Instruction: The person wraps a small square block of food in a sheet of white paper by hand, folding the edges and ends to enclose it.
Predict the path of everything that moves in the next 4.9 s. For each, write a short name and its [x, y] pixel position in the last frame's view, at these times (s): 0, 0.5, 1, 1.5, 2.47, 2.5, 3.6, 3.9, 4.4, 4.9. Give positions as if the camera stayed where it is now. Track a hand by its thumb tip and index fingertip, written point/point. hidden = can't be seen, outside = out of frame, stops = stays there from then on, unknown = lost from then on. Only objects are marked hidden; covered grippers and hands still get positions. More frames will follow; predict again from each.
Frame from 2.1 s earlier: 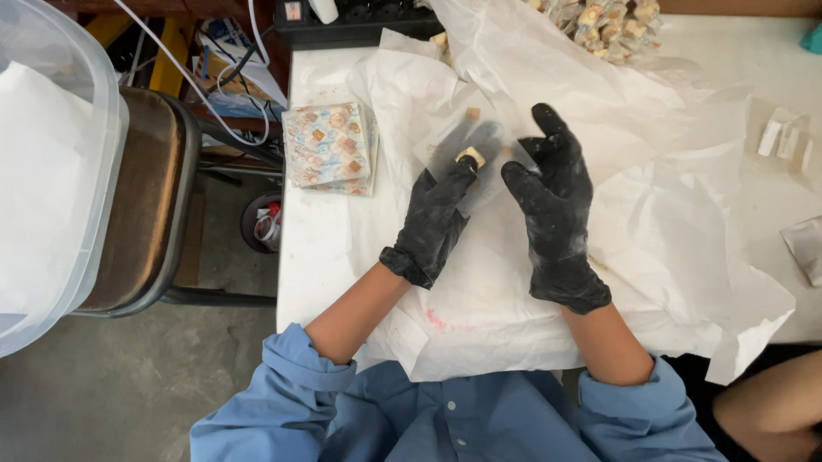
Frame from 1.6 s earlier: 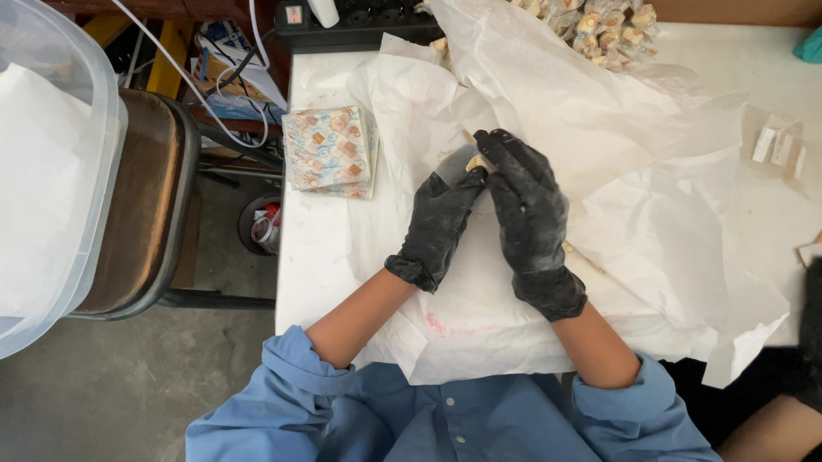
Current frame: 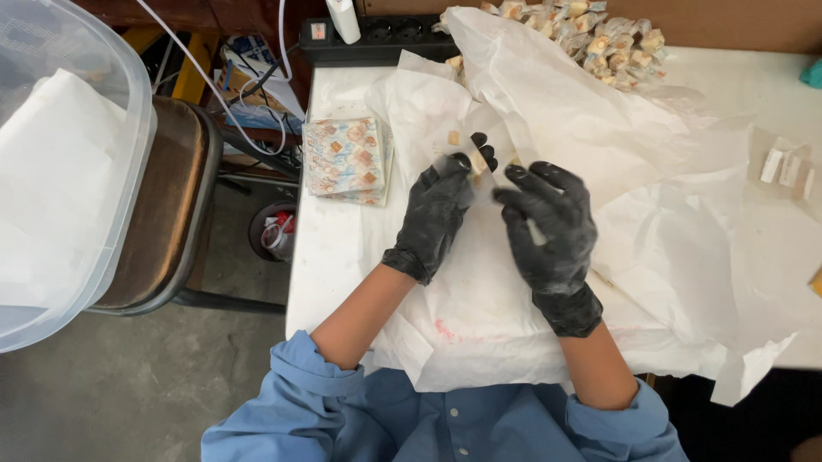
small beige candy block: [478, 162] hidden hidden hidden hidden hidden [480, 175] [473, 155] [496, 184] hidden
translucent printed paper wrapper: [467, 162] [492, 177] [496, 177] [489, 174] [500, 179] [499, 179] [481, 169] [481, 152] [496, 186] [491, 193]
left hand: [472, 167]/[464, 160] [497, 196]/[492, 183] [483, 197]/[485, 194] [485, 183]/[491, 185] [486, 193]/[487, 194] [485, 192]/[487, 194] [495, 170]/[480, 154] [470, 150]/[469, 150] [507, 190]/[495, 164] [504, 190]/[492, 158]
right hand: [500, 206]/[497, 193] [501, 199]/[529, 177] [507, 193]/[534, 182] [492, 186]/[511, 170] [498, 191]/[521, 176] [498, 191]/[521, 176] [502, 195]/[522, 170] [519, 182]/[531, 170] [510, 184]/[529, 157] [497, 199]/[516, 175]

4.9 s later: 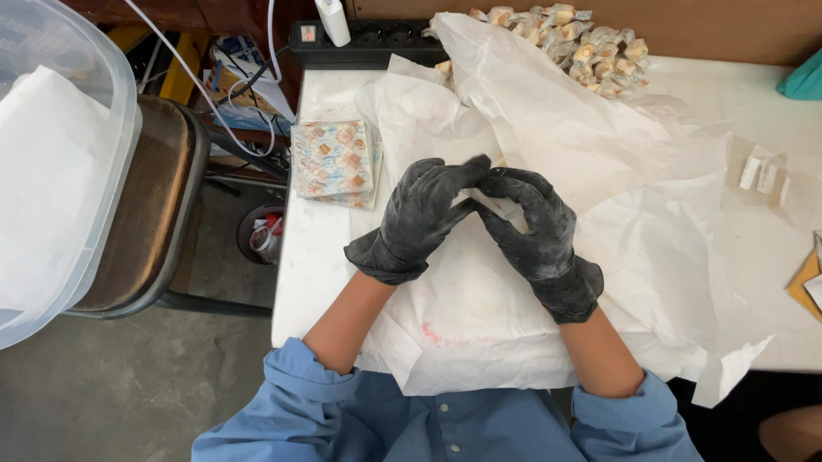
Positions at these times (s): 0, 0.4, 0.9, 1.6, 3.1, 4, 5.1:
translucent printed paper wrapper: [478, 198] [483, 191] [485, 198] [473, 207] [465, 180] stops
left hand: [491, 195]/[479, 163] [491, 195]/[485, 166] [488, 201]/[484, 185] [490, 210]/[486, 192] [487, 194]/[470, 163] [488, 197]/[470, 163] [491, 198]/[478, 171]
right hand: [484, 204]/[502, 180] [485, 204]/[503, 181] [489, 205]/[506, 182] [495, 207]/[510, 189] [496, 195]/[505, 179] [501, 191]/[512, 175] [486, 202]/[502, 188]

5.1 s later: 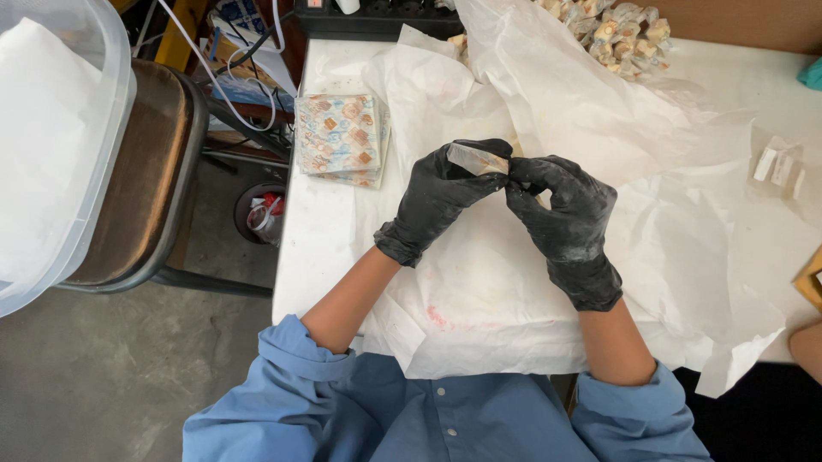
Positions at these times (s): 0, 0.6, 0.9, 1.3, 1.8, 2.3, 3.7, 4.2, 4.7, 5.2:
translucent printed paper wrapper: [482, 162] [493, 161] [489, 167] [482, 162] [483, 169] [490, 165] [477, 162] [492, 165] [493, 163] [506, 160]
left hand: [505, 179]/[491, 151] [503, 178]/[482, 139] [506, 180]/[489, 144] [499, 173]/[488, 143] [508, 182]/[496, 151] [510, 180]/[498, 146] [499, 167]/[492, 143] [506, 174]/[499, 149] [506, 173]/[499, 146] [494, 166]/[487, 148]
right hand: [498, 183]/[516, 169] [490, 183]/[526, 123] [497, 176]/[509, 151] [502, 170]/[517, 150] [505, 175]/[519, 159] [511, 172]/[524, 153] [501, 175]/[515, 153] [503, 177]/[519, 146] [515, 169]/[522, 150] [506, 171]/[516, 138]

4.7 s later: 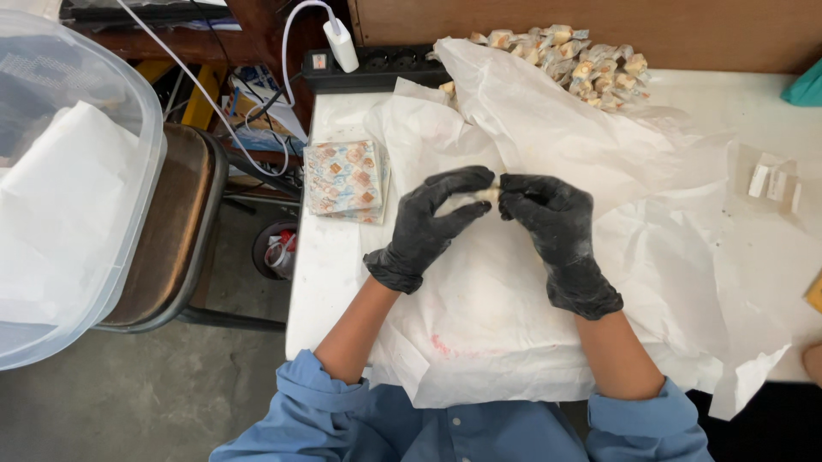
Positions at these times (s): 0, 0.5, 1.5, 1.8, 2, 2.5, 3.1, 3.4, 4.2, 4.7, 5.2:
small beige candy block: [488, 194] [491, 192] [495, 195] [497, 194] [495, 198] [494, 201] [482, 189] [484, 197] [473, 206] [483, 194] [484, 207]
translucent printed paper wrapper: [484, 195] [495, 192] [495, 195] [500, 196] [499, 199] [496, 202] [482, 192] [480, 198] [471, 206] [478, 196] [481, 208]
left hand: [494, 205]/[486, 181] [483, 199]/[475, 183] [479, 195]/[475, 187] [480, 199]/[475, 184] [482, 203]/[478, 191] [485, 203]/[477, 183] [488, 200]/[478, 169] [490, 209]/[477, 176] [496, 218]/[484, 187] [499, 211]/[490, 179] [497, 218]/[491, 189]
right hand: [507, 199]/[512, 181] [496, 202]/[504, 171] [491, 209]/[507, 187] [492, 204]/[509, 181] [493, 207]/[510, 185] [491, 209]/[506, 190] [485, 214]/[511, 170] [502, 201]/[513, 180] [498, 210]/[507, 193] [497, 209]/[514, 194] [500, 215]/[509, 198]

